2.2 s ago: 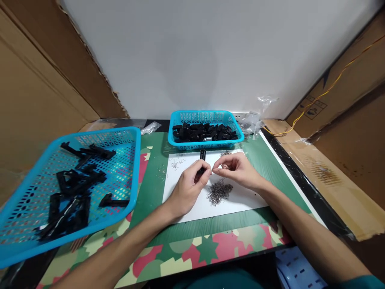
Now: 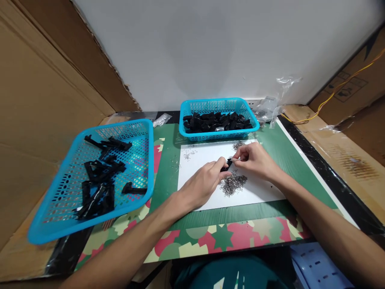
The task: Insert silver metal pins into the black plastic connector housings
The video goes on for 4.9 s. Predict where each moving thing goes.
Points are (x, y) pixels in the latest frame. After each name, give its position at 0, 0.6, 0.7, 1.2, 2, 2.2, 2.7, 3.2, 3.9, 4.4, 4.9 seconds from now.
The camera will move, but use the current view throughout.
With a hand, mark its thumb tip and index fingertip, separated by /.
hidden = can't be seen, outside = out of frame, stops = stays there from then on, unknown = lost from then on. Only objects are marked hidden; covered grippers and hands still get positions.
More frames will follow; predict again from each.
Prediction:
black plastic connector housing: (227, 165) (226, 165) (226, 164) (227, 165) (228, 166) (228, 167) (226, 165) (218, 154) (221, 156) stops
left hand: (229, 172)/(226, 173) (230, 171)/(227, 172) (230, 171)/(227, 172) (230, 173)/(226, 173) (232, 179)/(230, 174) (230, 178)/(230, 175) (230, 171)/(228, 171) (224, 160)/(224, 158) (226, 162)/(228, 161) stops
right hand: (236, 162)/(235, 164) (234, 162)/(234, 164) (234, 162)/(235, 165) (237, 157)/(232, 160) (228, 150)/(234, 155) (229, 151)/(233, 157) (227, 150)/(235, 156) (238, 167)/(237, 168) (239, 163)/(240, 168) (236, 168)/(238, 172) (238, 162)/(241, 166)

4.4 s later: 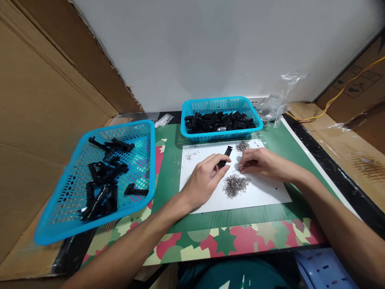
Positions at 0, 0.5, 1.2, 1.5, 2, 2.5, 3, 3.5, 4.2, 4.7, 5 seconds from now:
small silver metal pin: hidden hidden hidden (236, 161) (228, 163) (227, 164) (227, 164) (231, 159) (227, 163) (228, 165) hidden
left hand: (229, 166)/(231, 164) (228, 166)/(231, 164) (229, 168)/(233, 166) (231, 168)/(234, 164) (228, 164)/(229, 170) (229, 162)/(227, 168) (227, 161)/(225, 170) (223, 163)/(219, 146) (226, 166)/(228, 148) (226, 167)/(231, 149) (226, 168)/(233, 150)
right hand: (240, 169)/(241, 174) (241, 163)/(245, 167) (242, 164)/(245, 168) (236, 162)/(239, 164) (229, 165)/(231, 168) (230, 164)/(227, 165) (231, 166)/(226, 167) (237, 161)/(232, 164) (234, 165)/(230, 169) (238, 167)/(230, 170) (234, 169)/(230, 172)

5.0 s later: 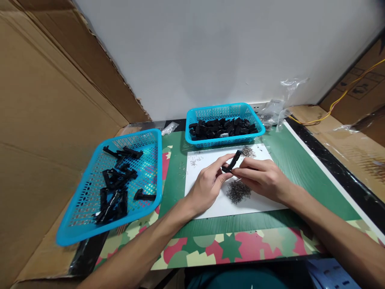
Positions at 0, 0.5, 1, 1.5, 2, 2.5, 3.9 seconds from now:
left hand: (230, 173)/(236, 155) (233, 172)/(233, 153) (230, 165)/(243, 165) (228, 163)/(234, 156) (233, 170)/(241, 161) (233, 170)/(241, 163) (233, 171)/(236, 157)
right hand: (238, 173)/(234, 177) (238, 170)/(234, 172) (239, 169)/(232, 169) (244, 162)/(238, 167) (245, 162)/(236, 167) (246, 164)/(236, 168) (246, 164)/(239, 169)

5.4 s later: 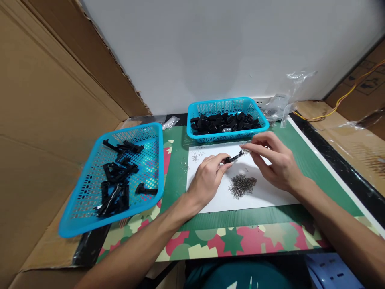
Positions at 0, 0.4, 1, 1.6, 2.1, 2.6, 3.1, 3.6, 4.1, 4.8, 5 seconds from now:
black plastic connector housing: (233, 158) (236, 163) (234, 167) (234, 167) (234, 163) (228, 138) hidden hidden hidden hidden hidden
black plastic connector housing: hidden hidden hidden hidden hidden hidden hidden hidden (131, 148) (129, 145) (169, 148)
left hand: (230, 165)/(232, 158) (233, 170)/(236, 166) (234, 172)/(233, 171) (234, 172)/(233, 174) (233, 169)/(235, 166) (226, 144)/(226, 136) (233, 112)/(232, 112) (170, 113)/(171, 122) (141, 156)/(136, 152) (143, 127)/(141, 130) (205, 145)/(204, 146)
right hand: (254, 152)/(239, 149) (256, 143)/(255, 144) (233, 159)/(237, 162) (231, 158)/(238, 167) (246, 145)/(247, 149) (264, 133)/(262, 137) (264, 135)/(259, 140) (262, 143)/(256, 149) (252, 153)/(247, 160) (248, 167)/(247, 171) (249, 168)/(246, 171)

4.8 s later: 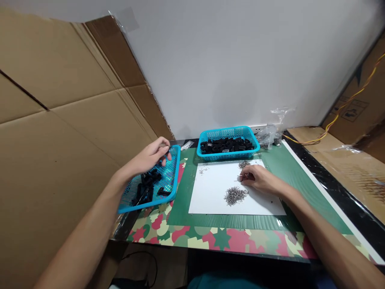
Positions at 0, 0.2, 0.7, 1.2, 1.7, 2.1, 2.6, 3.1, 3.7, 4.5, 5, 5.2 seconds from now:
black plastic connector housing: (162, 157) (183, 161) (232, 168) (230, 167) (229, 167) (227, 168) (228, 167) (227, 166) (229, 167) (230, 169) (234, 171) (236, 173)
left hand: (171, 148)/(169, 149) (203, 159)/(204, 160) (233, 174)/(232, 171) (233, 176)/(237, 177) (232, 175)/(234, 179) (231, 173)/(232, 179) (231, 174)/(232, 179) (229, 174)/(223, 155) (229, 175)/(231, 160) (229, 177)/(234, 162) (227, 171)/(238, 169) (234, 178)/(232, 165)
right hand: (243, 180)/(241, 183) (243, 181)/(241, 183) (244, 178)/(243, 181) (235, 174)/(238, 175) (233, 175)/(235, 176) (236, 176)/(233, 176) (234, 175)/(233, 178) (236, 172)/(231, 174) (236, 176)/(229, 179) (233, 176)/(228, 180) (237, 174)/(233, 177) (239, 173)/(236, 176)

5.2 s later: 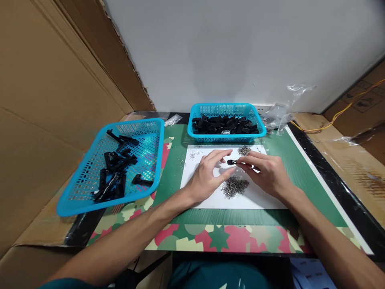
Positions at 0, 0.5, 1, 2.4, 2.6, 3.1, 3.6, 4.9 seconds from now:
black plastic connector housing: (236, 162) (232, 167) (233, 169) (221, 152) (222, 151) (222, 154) (224, 156) (230, 157)
left hand: (236, 169)/(234, 152) (230, 170)/(230, 166) (229, 173)/(230, 168) (220, 156)/(217, 154) (222, 158)/(222, 154) (222, 160)/(223, 157) (224, 163)/(226, 160) (226, 169)/(234, 168)
right hand: (241, 163)/(236, 165) (241, 163)/(232, 159) (234, 159)/(236, 163) (244, 155)/(241, 156) (242, 157)/(238, 158) (245, 162)/(235, 162) (247, 167)/(237, 170) (244, 158)/(246, 160)

